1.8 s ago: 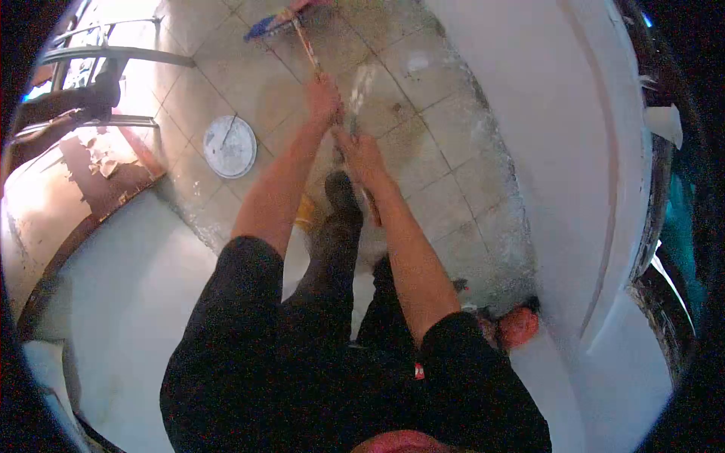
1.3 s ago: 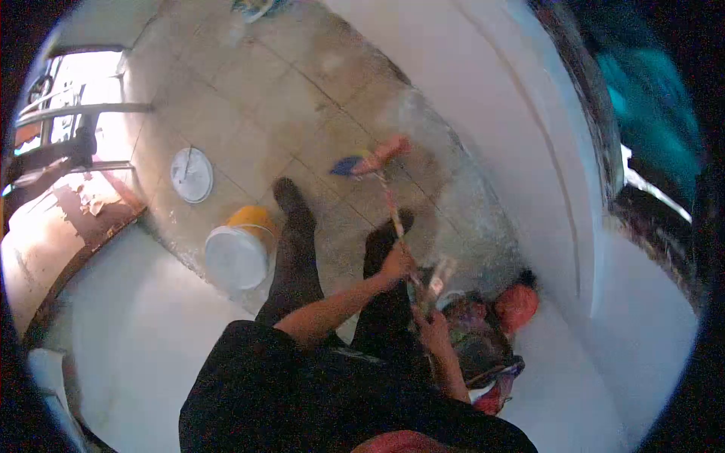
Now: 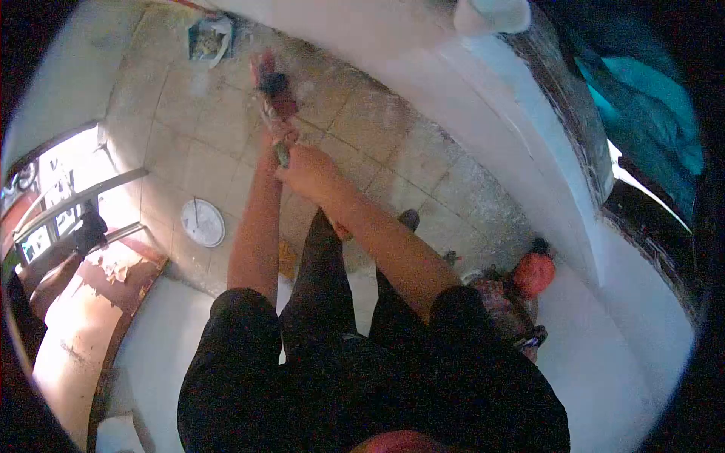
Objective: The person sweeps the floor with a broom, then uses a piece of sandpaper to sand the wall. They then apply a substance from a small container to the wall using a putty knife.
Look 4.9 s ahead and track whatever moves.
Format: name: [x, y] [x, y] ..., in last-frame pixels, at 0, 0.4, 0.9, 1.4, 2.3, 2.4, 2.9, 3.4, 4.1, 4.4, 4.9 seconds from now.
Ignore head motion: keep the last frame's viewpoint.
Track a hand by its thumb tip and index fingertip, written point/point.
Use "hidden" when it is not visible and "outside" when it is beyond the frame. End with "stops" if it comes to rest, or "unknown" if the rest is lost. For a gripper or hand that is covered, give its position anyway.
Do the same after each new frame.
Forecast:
broom with red and blue bristles: [275, 96] [352, 119] [280, 91] [184, 93] [167, 123] [140, 125] [103, 129] [114, 175] [99, 93] [67, 127] [117, 87]
narrow plaster-stained scraper: [278, 138] [377, 183] [239, 121] [183, 131] [152, 121] [126, 124] [92, 133] [102, 176] [82, 81] [68, 119] [105, 104]
left hand: [278, 121]/[285, 124] [378, 149]/[387, 154] [282, 118]/[291, 121] [215, 119]/[224, 120] [212, 105]/[214, 114] [181, 109]/[183, 116] [135, 118]/[141, 119] [144, 172]/[149, 169] [133, 79]/[142, 77] [88, 118]/[94, 117] [150, 91]/[152, 93]
right hand: [281, 173]/[296, 161] [367, 217]/[383, 198] [257, 145]/[259, 122] [196, 158]/[200, 133] [152, 146]/[170, 140] [126, 148]/[141, 142] [88, 160]/[103, 154] [103, 175]/[108, 165] [73, 96]/[87, 86] [65, 132]/[77, 123] [97, 123]/[107, 117]

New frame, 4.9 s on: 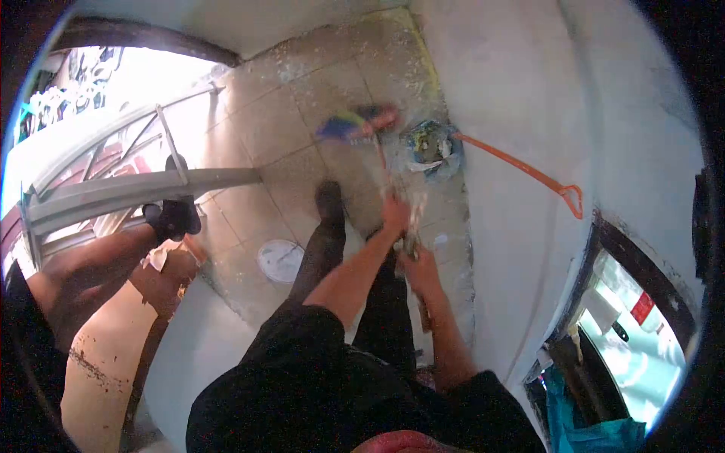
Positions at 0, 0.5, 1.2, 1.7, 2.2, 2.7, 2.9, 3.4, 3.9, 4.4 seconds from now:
broom with red and blue bristles: [375, 142] [405, 65] [425, 127] [425, 127] [396, 151] [393, 191] [415, 217] [407, 239] [457, 212] [444, 225]
narrow plaster-stained scraper: [413, 226] [431, 160] [450, 226] [439, 212] [416, 249] [431, 276] [457, 292] [464, 306] [509, 285] [488, 292]
left hand: [398, 193]/[391, 187] [410, 109]/[402, 96] [420, 192]/[411, 171] [397, 177]/[394, 175] [388, 212]/[379, 192] [394, 239]/[390, 223] [428, 250]/[426, 244] [420, 252]/[424, 260] [482, 232]/[473, 233] [458, 235]/[461, 244]
right hand: [399, 246]/[403, 241] [408, 158]/[405, 164] [417, 233]/[410, 238] [408, 204]/[398, 211] [382, 261]/[381, 262] [401, 284]/[400, 282] [434, 303]/[437, 301] [447, 310]/[451, 297] [491, 283]/[495, 266] [478, 295]/[482, 275]

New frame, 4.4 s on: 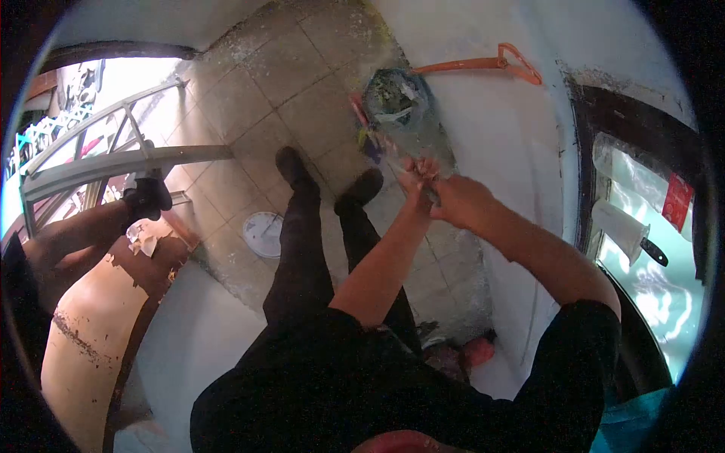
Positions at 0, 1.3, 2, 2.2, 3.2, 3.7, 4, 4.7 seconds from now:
broom with red and blue bristles: [379, 138] [447, 101] [429, 121] stops
narrow plaster-stained scraper: [417, 183] [488, 226] [623, 285] [624, 283] [626, 313] hidden hidden hidden
white plastic cup of putty with black-handled knife: [620, 229] [620, 229] [620, 229] [620, 229] [610, 247] [368, 312] [282, 375] [331, 402]
left hand: [409, 153]/[415, 163] [434, 89]/[449, 95] [258, 234]/[258, 233] [272, 235]/[274, 226] [615, 298]/[644, 281] [384, 371]/[356, 352] [305, 409]/[267, 408] [351, 425]/[322, 425]
right hand: [433, 211]/[438, 188] [465, 245]/[458, 240] [594, 269]/[603, 264] [595, 262]/[605, 257] outside unknown

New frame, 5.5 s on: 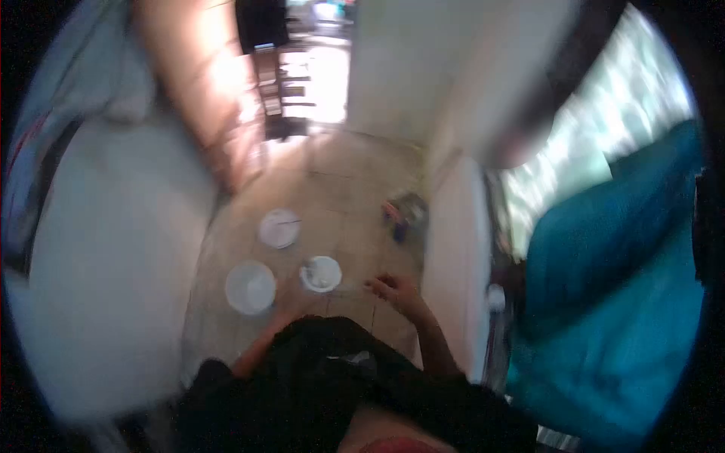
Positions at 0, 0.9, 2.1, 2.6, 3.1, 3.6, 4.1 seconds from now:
white plastic cup of putty with black-handled knife: [321, 274] [363, 251] [300, 425] outside outside [261, 452] outside
left hand: [331, 289]/[316, 266] [366, 266]/[376, 247] [274, 435]/[292, 445] outside outside outside outside
right hand: [373, 278]/[369, 283] [335, 414]/[336, 415] [214, 382]/[217, 378] [198, 379]/[201, 380] [204, 445]/[202, 446] outside [208, 446]/[206, 445]

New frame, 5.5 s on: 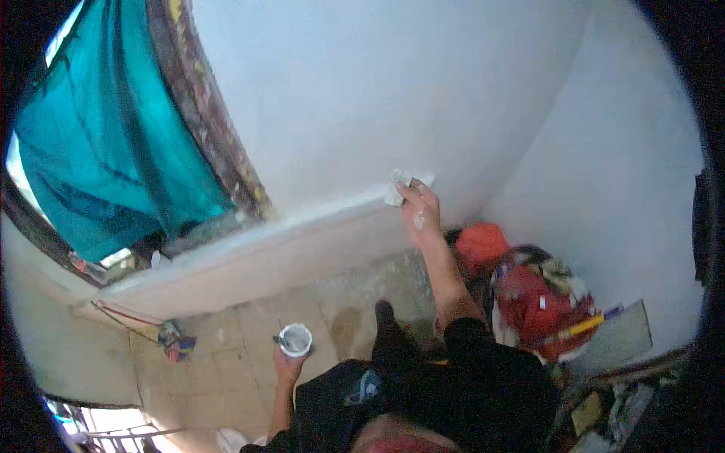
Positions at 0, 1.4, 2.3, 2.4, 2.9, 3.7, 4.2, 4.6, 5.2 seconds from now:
white plastic cup of putty with black-handled knife: [294, 340] [322, 265] [322, 268] [322, 267] [342, 233] [379, 211] [362, 213] [363, 210] [332, 236]
small piece of sandpaper: [399, 187] [405, 29] [410, 39] [415, 27] [430, 12] [424, 63] [438, 57] [447, 54] [452, 18]
left hand: [311, 345]/[291, 330] [339, 266]/[318, 259] [340, 271]/[319, 260] [341, 270]/[319, 259] [359, 236]/[338, 227] [389, 209]/[372, 205] [377, 209]/[356, 208] [377, 209]/[356, 208] [349, 236]/[324, 228]
right hand: [405, 177]/[402, 172] [378, 45]/[401, 22] [387, 55]/[410, 34] [393, 39]/[415, 21] [407, 39]/[426, 20] [414, 85]/[423, 59] [421, 64]/[431, 43] [428, 68]/[442, 47] [426, 38]/[449, 17]

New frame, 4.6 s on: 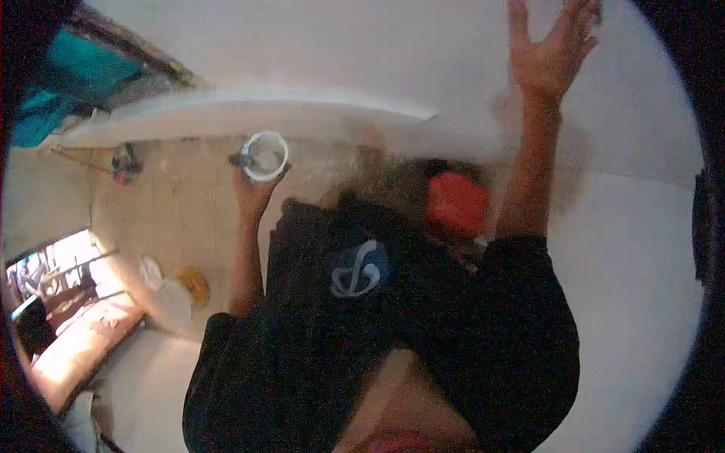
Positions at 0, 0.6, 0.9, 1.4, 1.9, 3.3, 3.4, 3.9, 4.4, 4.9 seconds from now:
white plastic cup of putty with black-handled knife: [264, 156] [213, 179] [208, 182] [210, 184] [207, 188] [207, 193] [205, 192] [213, 182] [217, 187] [212, 195]
small piece of sandpaper: [587, 14] hidden outside outside outside hidden hidden hidden hidden hidden
left hand: [283, 164]/[261, 146] [231, 188]/[208, 164] [227, 193]/[207, 168] [228, 194]/[209, 173] [226, 198]/[207, 175] [226, 204]/[207, 179] [225, 202]/[206, 178] [232, 193]/[214, 167] [237, 202]/[220, 172] [230, 205]/[211, 177]

